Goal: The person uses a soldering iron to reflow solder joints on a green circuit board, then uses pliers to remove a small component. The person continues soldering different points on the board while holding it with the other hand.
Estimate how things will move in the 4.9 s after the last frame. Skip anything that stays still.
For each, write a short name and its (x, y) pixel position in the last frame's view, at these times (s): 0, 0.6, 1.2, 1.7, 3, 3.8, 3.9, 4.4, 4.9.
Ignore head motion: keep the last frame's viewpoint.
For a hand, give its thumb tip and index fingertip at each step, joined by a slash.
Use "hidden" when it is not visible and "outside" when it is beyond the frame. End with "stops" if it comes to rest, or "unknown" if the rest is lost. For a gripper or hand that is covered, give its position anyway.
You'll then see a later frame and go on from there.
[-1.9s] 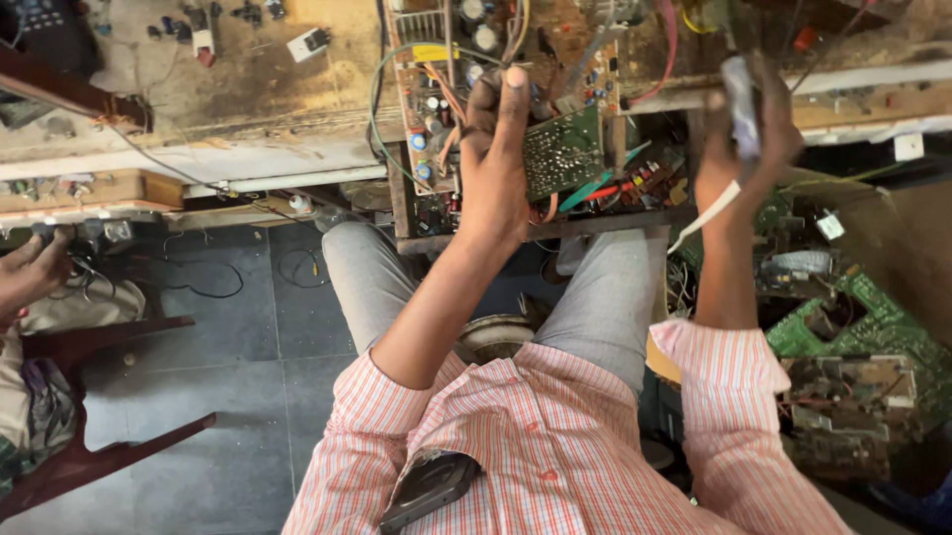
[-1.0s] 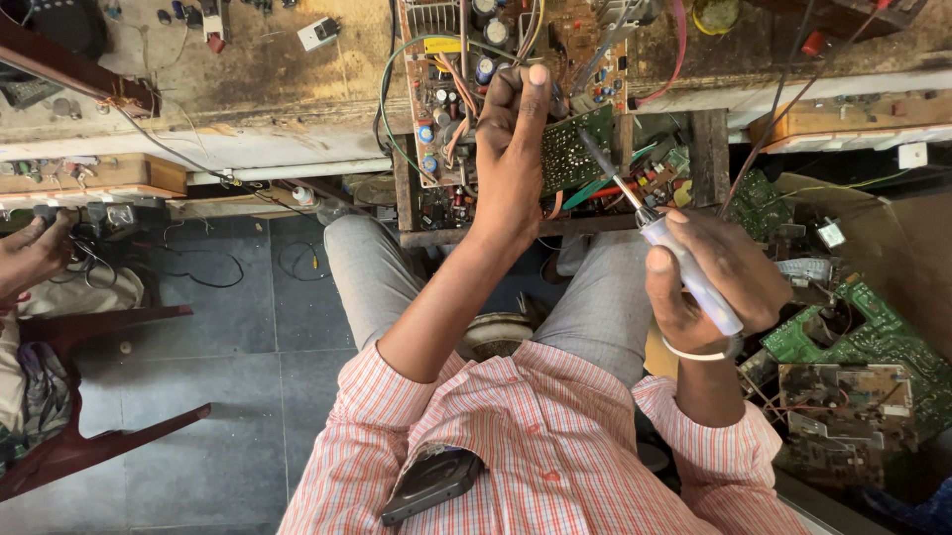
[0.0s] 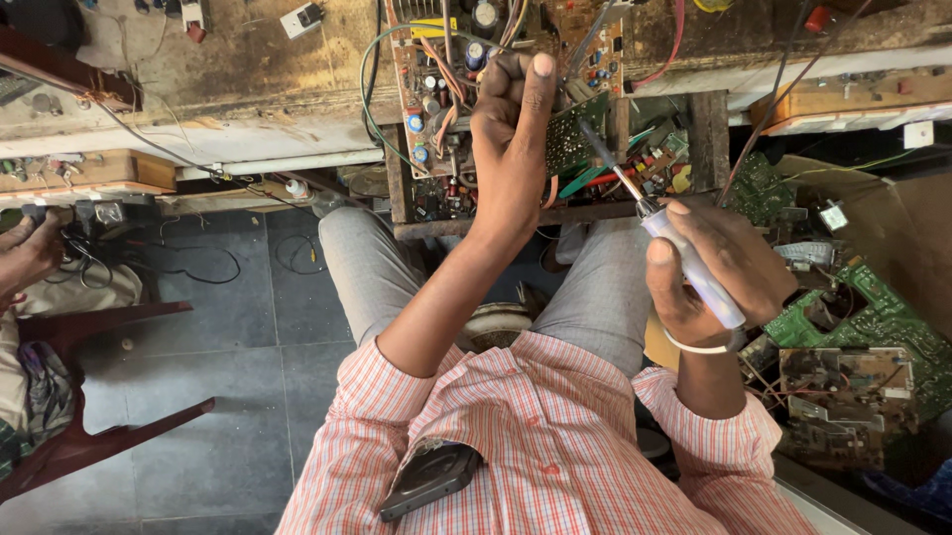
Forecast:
soldering iron with pale lilac handle: (654, 218) (654, 219) (742, 193) (705, 95) (723, 95) (716, 97) (719, 96) (757, 97) (743, 40)
small green circuit board with brown component side: (574, 135) (575, 136) (579, 139) (611, 121) (647, 158) (672, 172) (669, 170) (635, 129) (629, 51)
left hand: (541, 67)/(550, 81) (542, 67)/(548, 83) (552, 81)/(555, 94) (590, 120)/(585, 123) (601, 228)/(602, 208) (603, 205)/(614, 167) (610, 198)/(616, 165) (579, 143)/(586, 147) (552, 82)/(578, 76)
right hand: (658, 235)/(681, 206) (657, 236)/(679, 208) (717, 249)/(757, 204) (600, 146)/(653, 111) (657, 173)/(702, 109) (721, 171)/(718, 128) (718, 174)/(714, 131) (711, 155)/(774, 102) (729, 68)/(751, 41)

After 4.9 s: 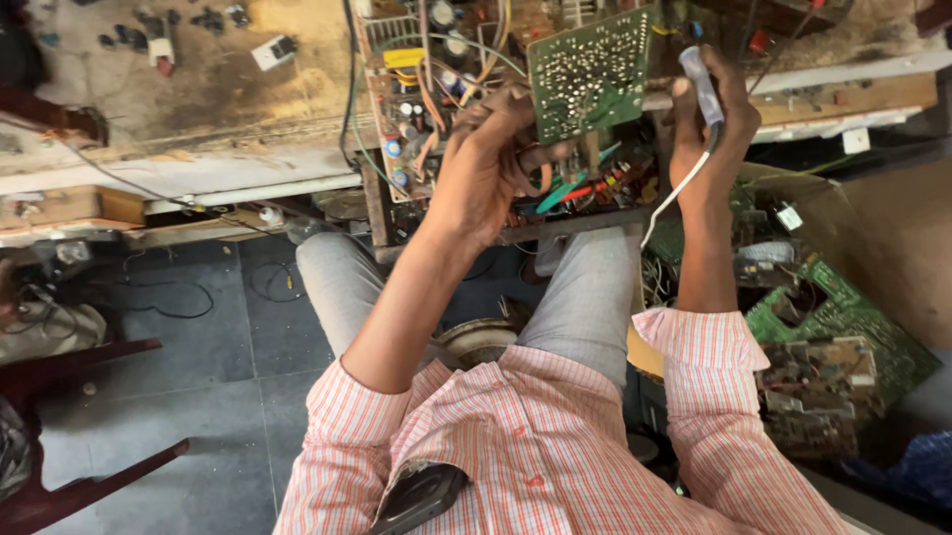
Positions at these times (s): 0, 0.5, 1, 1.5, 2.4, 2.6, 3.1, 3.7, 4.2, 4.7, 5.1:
soldering iron with pale lilac handle: (692, 59) (775, 162) (676, 189) (667, 192) (656, 199) (655, 200) (655, 201) (651, 203) (647, 204) stops
small green circuit board with brown component side: (589, 74) (603, 56) (605, 58) (599, 60) (589, 70) (588, 68) (588, 65) (585, 66) (583, 69) (579, 67) (582, 56)
left hand: (519, 105)/(543, 98) (539, 81)/(554, 88) (547, 78)/(561, 82) (540, 85)/(552, 85) (531, 89)/(536, 101) (527, 89)/(540, 96) (528, 85)/(539, 98) (525, 93)/(530, 97) (524, 90)/(530, 100) (523, 86)/(533, 93) (518, 92)/(539, 90)
right hand: (681, 85)/(699, 60) (816, 206)/(816, 159) (685, 214)/(698, 179) (683, 213)/(694, 184) (668, 223)/(682, 193) (668, 220)/(680, 190) (674, 227)/(681, 194) (661, 223)/(674, 192) (662, 223)/(673, 193) (658, 226)/(669, 193) (658, 228)/(665, 199)

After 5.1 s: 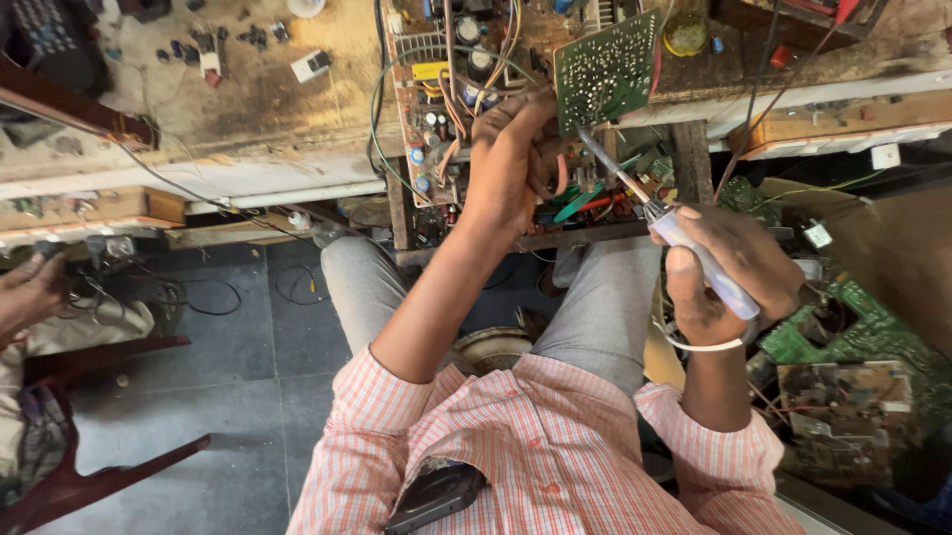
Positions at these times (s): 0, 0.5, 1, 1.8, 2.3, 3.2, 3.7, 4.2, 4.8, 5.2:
soldering iron with pale lilac handle: (663, 221) (647, 221) (637, 226) (622, 232) (616, 232) (616, 238) (619, 237) (621, 237) (633, 241) (632, 239)
small green circuit board with brown component side: (604, 73) (568, 72) (551, 74) (551, 94) (550, 89) (545, 101) (544, 99) (542, 100) (564, 90) (567, 96)
left hand: (540, 107)/(561, 105) (528, 108)/(539, 101) (521, 125)/(533, 97) (474, 97)/(521, 90) (471, 88)/(522, 88) (467, 109)/(531, 100) (465, 114)/(541, 101) (455, 118)/(530, 100) (472, 104)/(543, 98) (519, 125)/(539, 106)
right hand: (677, 241)/(684, 213) (660, 241)/(673, 211) (650, 243)/(660, 216) (633, 248)/(646, 226) (627, 250)/(642, 227) (625, 255)/(641, 232) (628, 252)/(645, 228) (633, 254)/(649, 227) (642, 256)/(657, 234) (644, 259)/(657, 231)

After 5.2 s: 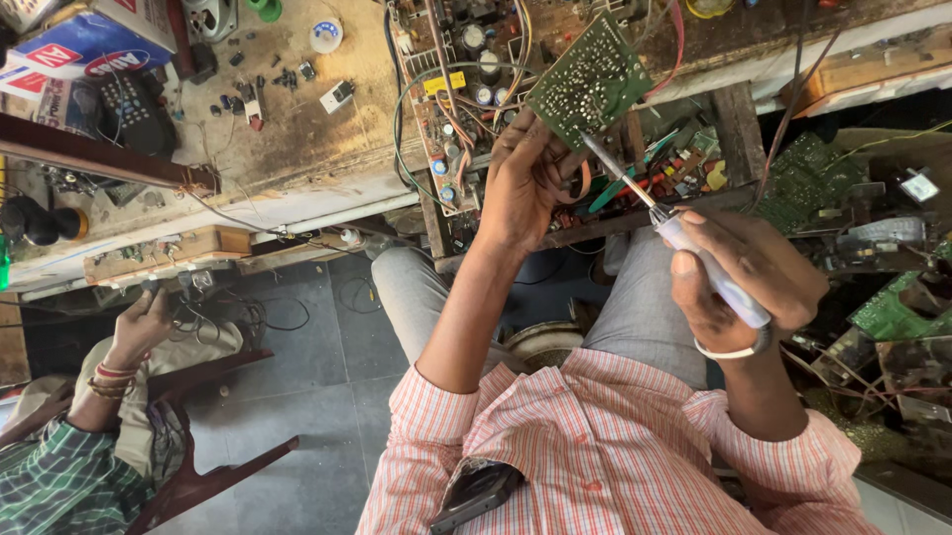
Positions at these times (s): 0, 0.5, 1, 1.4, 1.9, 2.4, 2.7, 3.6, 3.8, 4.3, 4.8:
soldering iron with pale lilac handle: (668, 226) (677, 217) (716, 172) (734, 176) (717, 199) (722, 161) (727, 157) (705, 193) (687, 203) (676, 209) (676, 212)
small green circuit board with brown component side: (589, 82) (595, 86) (603, 83) (627, 87) (609, 66) (614, 65) (618, 65) (616, 73) (611, 75) (608, 81) (605, 84)
left hand: (543, 119)/(561, 97) (549, 118)/(570, 89) (556, 113)/(580, 86) (563, 103)/(592, 97) (555, 104)/(564, 120) (563, 101)/(568, 120) (567, 101)/(567, 123) (566, 106)/(584, 107) (565, 105)/(582, 112) (560, 110)/(574, 123) (554, 108)/(576, 106)
right hand: (683, 246)/(696, 214) (693, 239)/(698, 208) (769, 183)/(740, 171) (785, 179)/(758, 180) (757, 222)/(754, 194) (778, 171)/(746, 157) (782, 158)/(743, 161) (733, 219)/(740, 184) (702, 228)/(713, 195) (689, 236)/(703, 201) (686, 236)/(702, 203)

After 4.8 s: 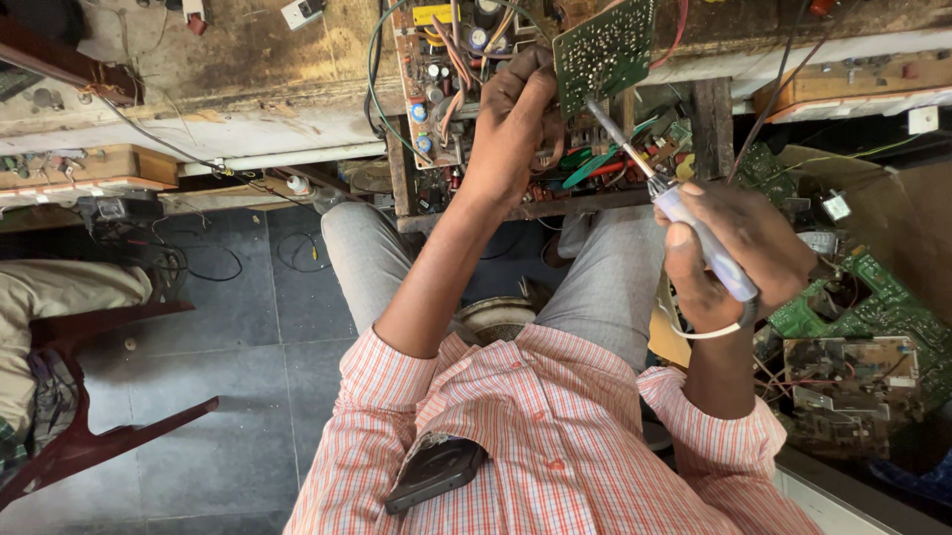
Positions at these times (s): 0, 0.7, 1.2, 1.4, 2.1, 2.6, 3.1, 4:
soldering iron with pale lilac handle: (663, 193) (659, 195) (659, 194) (660, 194) (732, 131) (748, 62) (752, 23) (662, 185)
small green circuit board with brown component side: (604, 51) (600, 54) (597, 53) (598, 53) (578, 41) (574, 42) (584, 33) (595, 43)
left hand: (547, 68)/(570, 70) (546, 69)/(563, 77) (544, 66)/(561, 73) (544, 67)/(567, 66) (520, 55)/(554, 48) (514, 54)/(551, 47) (524, 51)/(563, 50) (538, 57)/(567, 52)
right hand: (671, 218)/(690, 187) (668, 224)/(685, 190) (667, 223)/(686, 185) (669, 225)/(687, 188) (705, 157)/(734, 128) (742, 78)/(761, 50) (746, 48)/(768, 17) (665, 203)/(691, 175)

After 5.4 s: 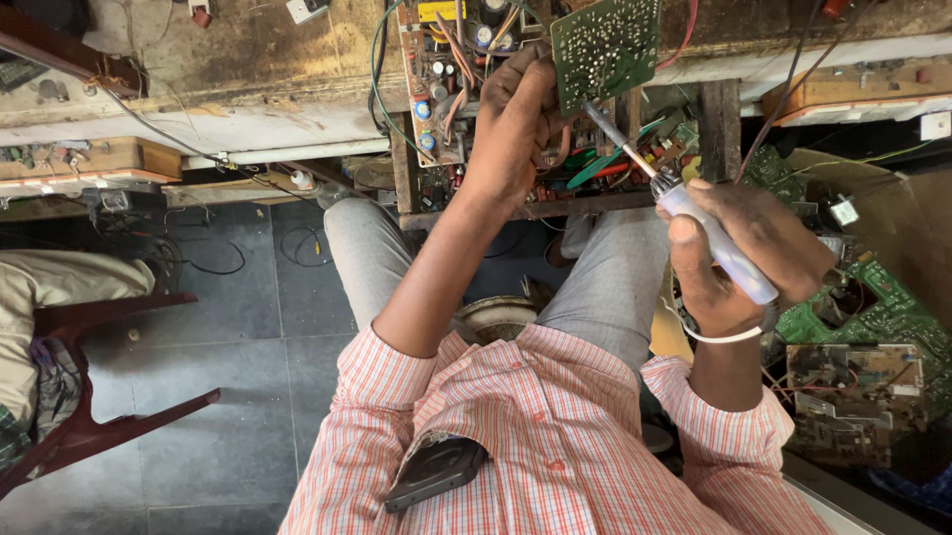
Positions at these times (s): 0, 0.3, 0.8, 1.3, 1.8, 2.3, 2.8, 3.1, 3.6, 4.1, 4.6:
soldering iron with pale lilac handle: (671, 193) (671, 192) (671, 192) (673, 195) (672, 195) (691, 196) (720, 192) (682, 196) (673, 197) (670, 197) (663, 198)
small green circuit board with brown component side: (605, 51) (606, 50) (603, 52) (603, 52) (606, 53) (610, 62) (614, 69) (617, 74) (612, 64) (605, 54) (602, 56)
left hand: (546, 56)/(573, 61) (547, 57)/(573, 56) (542, 62)/(569, 70) (543, 61)/(569, 65) (544, 64)/(563, 86) (546, 80)/(566, 90) (571, 91)/(586, 106) (557, 61)/(577, 71) (551, 62)/(579, 62) (547, 61)/(572, 66) (546, 64)/(571, 65)
right hand: (677, 216)/(699, 187) (674, 214)/(699, 185) (676, 221)/(700, 185) (681, 224)/(703, 188) (682, 222)/(701, 187) (720, 230)/(722, 209) (746, 223)/(733, 206) (687, 223)/(707, 182) (678, 223)/(696, 188) (673, 215)/(699, 185) (665, 219)/(693, 188)

